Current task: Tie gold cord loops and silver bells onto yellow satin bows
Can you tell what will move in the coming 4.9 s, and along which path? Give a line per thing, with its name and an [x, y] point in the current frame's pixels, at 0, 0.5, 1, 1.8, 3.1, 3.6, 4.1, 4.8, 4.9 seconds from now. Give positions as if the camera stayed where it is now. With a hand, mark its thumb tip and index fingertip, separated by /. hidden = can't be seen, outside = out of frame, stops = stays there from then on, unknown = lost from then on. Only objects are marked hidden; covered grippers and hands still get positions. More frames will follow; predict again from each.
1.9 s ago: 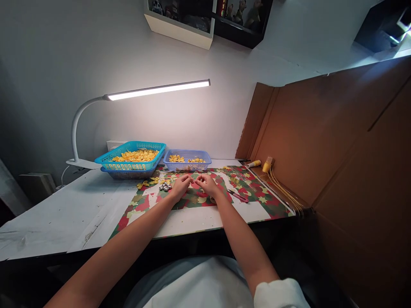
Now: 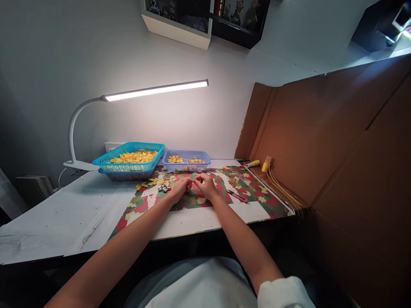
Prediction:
right hand: [194, 179]/[194, 182] [203, 173]/[200, 174] [194, 182]/[194, 186] [198, 182]/[198, 186] [199, 180]/[197, 183] [197, 184]/[197, 187] stops

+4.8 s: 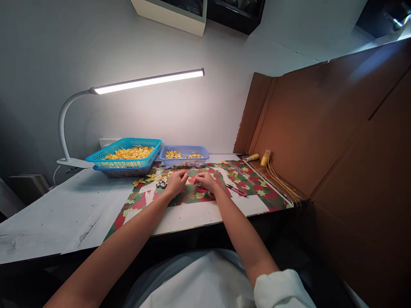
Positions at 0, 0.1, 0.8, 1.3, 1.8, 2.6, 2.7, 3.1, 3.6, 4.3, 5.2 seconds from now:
red-handled scissors: [236, 190] [236, 190] [236, 190] [236, 190] [236, 190] [236, 190] [236, 190] [236, 190] [233, 188] [199, 186] [200, 186]
left hand: [186, 175]/[182, 180] [186, 175]/[182, 180] [183, 174]/[180, 179] [183, 173]/[180, 179] [192, 177]/[195, 170] [190, 176]/[185, 181] [190, 177]/[186, 182] [191, 176]/[184, 181] [192, 176]/[189, 180] [193, 175]/[192, 178] [195, 176]/[192, 180]
right hand: [195, 180]/[196, 183] [195, 180]/[196, 183] [196, 180]/[196, 183] [197, 180]/[196, 183] [197, 179]/[197, 181] [198, 175]/[198, 176] [194, 177]/[193, 181] [203, 170]/[201, 175] [228, 188]/[232, 189] [194, 179]/[194, 182] [195, 178]/[192, 180]

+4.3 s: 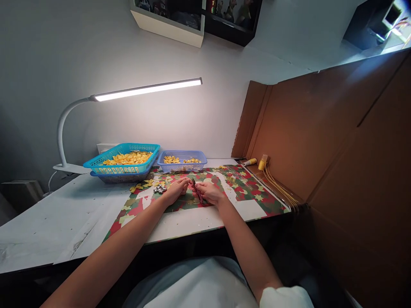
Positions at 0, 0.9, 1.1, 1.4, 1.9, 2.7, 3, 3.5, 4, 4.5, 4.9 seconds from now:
red-handled scissors: [197, 192] [198, 191] [198, 191] [198, 191] [198, 191] [199, 189] [200, 188] [202, 189] [216, 181] [231, 195] [230, 191]
gold cord loop with silver bell: [190, 181] [192, 182] [192, 182] [192, 182] [192, 182] [192, 181] [191, 182] [191, 182] [191, 182] [183, 151] [204, 170]
left hand: [191, 180]/[190, 183] [193, 181]/[191, 185] [193, 181]/[191, 185] [193, 181]/[190, 185] [193, 181]/[191, 185] [192, 181]/[190, 185] [192, 181]/[189, 185] [192, 181]/[189, 185] [192, 181]/[190, 185] [184, 149]/[182, 152] [203, 175]/[201, 182]
right hand: [192, 184]/[192, 188] [193, 183]/[190, 185] [193, 183]/[191, 185] [193, 183]/[190, 185] [193, 183]/[191, 185] [195, 182]/[194, 184] [197, 181]/[195, 184] [198, 182]/[198, 185] [217, 175]/[210, 182] [217, 181]/[218, 180] [202, 163]/[203, 167]

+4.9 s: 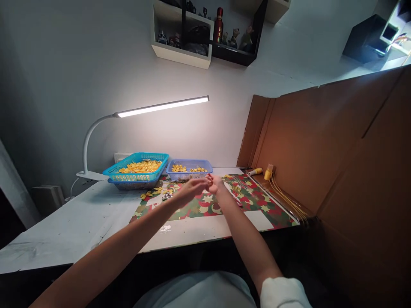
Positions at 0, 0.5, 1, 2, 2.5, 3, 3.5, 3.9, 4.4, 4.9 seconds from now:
gold cord loop with silver bell: [210, 179] [212, 168] [192, 186] [197, 185] [198, 186] [193, 188] stops
yellow satin bow: hidden hidden hidden [182, 192] [183, 193] [190, 185] stops
left hand: [209, 183]/[207, 191] [216, 217]/[218, 225] [193, 186]/[192, 186] [185, 192]/[183, 193] [183, 194]/[183, 196] [190, 185]/[187, 188] [190, 187]/[189, 189] [188, 183]/[188, 187] [190, 189]/[185, 185] [191, 190]/[188, 188]
right hand: [208, 172]/[209, 176] [210, 167]/[211, 172] [188, 188]/[189, 194] [197, 184]/[197, 189] [198, 186]/[199, 190] [191, 186]/[192, 189] [188, 189]/[189, 192] [191, 187]/[191, 189] stops

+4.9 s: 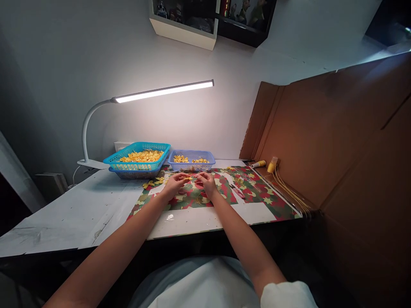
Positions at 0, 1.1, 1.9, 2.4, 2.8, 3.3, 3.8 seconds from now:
left hand: [193, 180]/[190, 178] [194, 182]/[189, 183] [188, 178]/[189, 173] stops

